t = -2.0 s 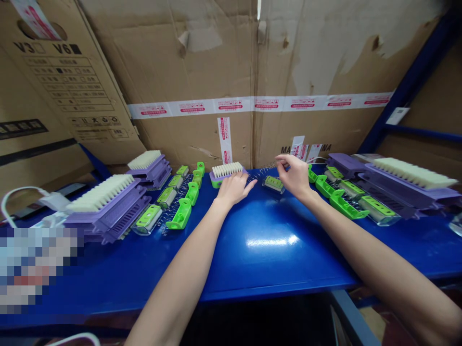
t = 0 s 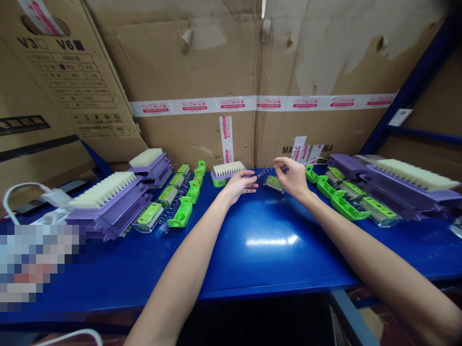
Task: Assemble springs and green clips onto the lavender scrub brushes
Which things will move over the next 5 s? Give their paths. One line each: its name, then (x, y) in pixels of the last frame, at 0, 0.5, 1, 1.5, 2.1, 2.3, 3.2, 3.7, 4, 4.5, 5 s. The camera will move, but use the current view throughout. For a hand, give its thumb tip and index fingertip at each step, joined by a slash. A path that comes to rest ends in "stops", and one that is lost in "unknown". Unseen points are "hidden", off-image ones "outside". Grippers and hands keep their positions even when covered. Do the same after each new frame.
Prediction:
metal coil spring: (259, 176) (260, 176) (262, 175) (262, 176) (261, 177) (262, 175) (257, 175) (260, 173) (263, 172) (260, 166) (259, 166)
left hand: (258, 179)/(256, 173) (260, 182)/(259, 172) (261, 183)/(262, 171) (261, 187)/(260, 173) (262, 187)/(258, 178) (264, 180)/(260, 177) (257, 183)/(255, 173) (262, 182)/(260, 172) (265, 180)/(260, 173) (260, 171)/(260, 170) (254, 169)/(259, 170)

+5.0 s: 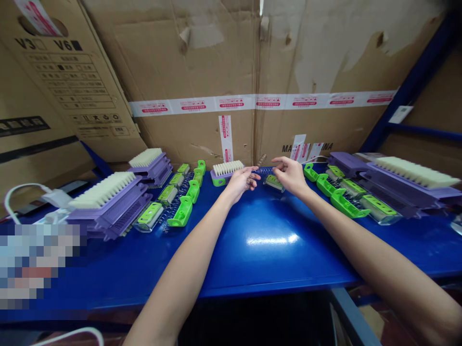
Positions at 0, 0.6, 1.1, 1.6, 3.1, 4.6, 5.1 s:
metal coil spring: (267, 170) (266, 170) (266, 171) (266, 171) (275, 160) (273, 170) (277, 166)
metal coil spring: (258, 165) (258, 167) (258, 168) (257, 169) (263, 173) (259, 180) (259, 180)
left hand: (254, 168)/(258, 169) (257, 164)/(258, 173) (252, 167)/(260, 175) (252, 172)/(258, 175) (262, 170)/(265, 175) (263, 183)/(263, 176) (262, 183)/(263, 177)
right hand: (275, 169)/(270, 163) (273, 169)/(269, 163) (275, 168)/(270, 162) (275, 169)/(270, 163) (275, 158)/(287, 147) (267, 163)/(275, 164) (267, 165)/(277, 166)

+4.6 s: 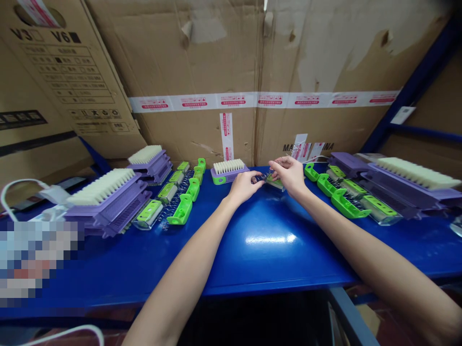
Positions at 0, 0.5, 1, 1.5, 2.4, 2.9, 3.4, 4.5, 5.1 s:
metal coil spring: (274, 169) (278, 165) (280, 161) (274, 166) (275, 171) (277, 169) (277, 169) (281, 166) (282, 165)
left hand: (263, 182)/(263, 175) (263, 182)/(264, 176) (261, 185)/(262, 177) (261, 184)/(263, 179) (261, 183)/(262, 180) (261, 185)/(262, 181) (258, 183)/(262, 180) (252, 180)/(250, 171) (267, 190)/(259, 183)
right hand: (268, 161)/(277, 163) (268, 164)/(278, 165) (266, 169)/(272, 169) (265, 169)/(271, 171) (265, 164)/(276, 167) (265, 167)/(275, 166) (266, 166)/(275, 165) (269, 162)/(277, 162) (274, 160)/(278, 161)

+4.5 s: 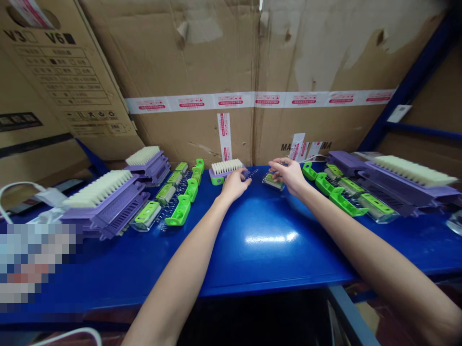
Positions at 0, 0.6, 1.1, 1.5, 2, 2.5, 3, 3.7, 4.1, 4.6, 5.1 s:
metal coil spring: (279, 165) (280, 165) (280, 166) (279, 165) (280, 164) (281, 163) (283, 161) (283, 152) (272, 165) (267, 170) (267, 169)
metal coil spring: (251, 174) (259, 180) (257, 178) (258, 177) (262, 176) stops
left hand: (250, 180)/(248, 171) (265, 189)/(257, 183) (255, 186)/(250, 186) (255, 186)/(250, 185) (257, 189)/(255, 188) (257, 190)/(256, 170) (247, 180)/(246, 167) (236, 176)/(233, 166) (239, 181)/(236, 165) (240, 181)/(237, 165) (243, 180)/(242, 166)
right hand: (267, 162)/(274, 162) (271, 159)/(275, 161) (272, 160)/(275, 161) (267, 165)/(272, 161) (268, 165)/(272, 160) (268, 165)/(272, 159) (270, 158)/(272, 162) (275, 164)/(273, 160) (272, 172)/(272, 170) (268, 180)/(269, 172) (272, 174)/(268, 169)

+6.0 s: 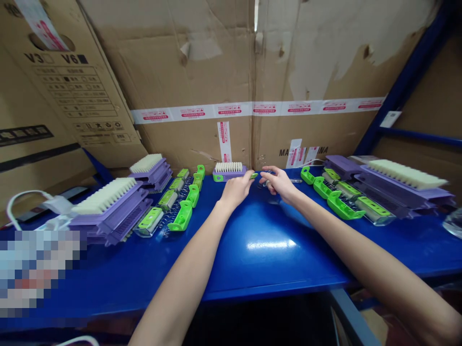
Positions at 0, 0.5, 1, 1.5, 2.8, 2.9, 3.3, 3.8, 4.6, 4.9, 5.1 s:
metal coil spring: (267, 173) (265, 184) (265, 182) (260, 182) stops
small green-topped block: (254, 176) (238, 177) (235, 181) (241, 189) (243, 185) (242, 185) (239, 181) (245, 183) stops
left hand: (252, 181)/(253, 172) (241, 175)/(245, 173) (244, 169)/(243, 176) (250, 175)/(250, 183) (251, 176)/(249, 180) (251, 175)/(249, 179) (249, 179)/(248, 180) (248, 184)/(249, 171) (250, 187)/(249, 176) (252, 183)/(250, 177) (253, 183)/(251, 174)
right hand: (260, 174)/(262, 167) (254, 186)/(248, 182) (269, 161)/(252, 166) (249, 187)/(249, 174) (249, 179)/(247, 176) (250, 179)/(247, 176) (252, 181)/(251, 178) (247, 185)/(248, 181) stops

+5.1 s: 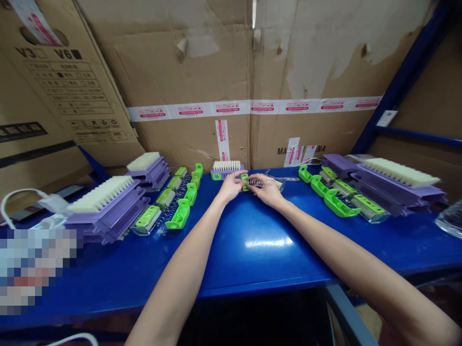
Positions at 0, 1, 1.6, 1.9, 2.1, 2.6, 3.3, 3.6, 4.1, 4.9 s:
left hand: (251, 181)/(249, 172) (248, 187)/(251, 175) (249, 187)/(253, 174) (249, 185)/(253, 174) (250, 187)/(254, 175) (251, 187)/(255, 177) (249, 189)/(256, 178) (250, 189)/(256, 179) (251, 191)/(257, 179) (250, 192)/(258, 183)

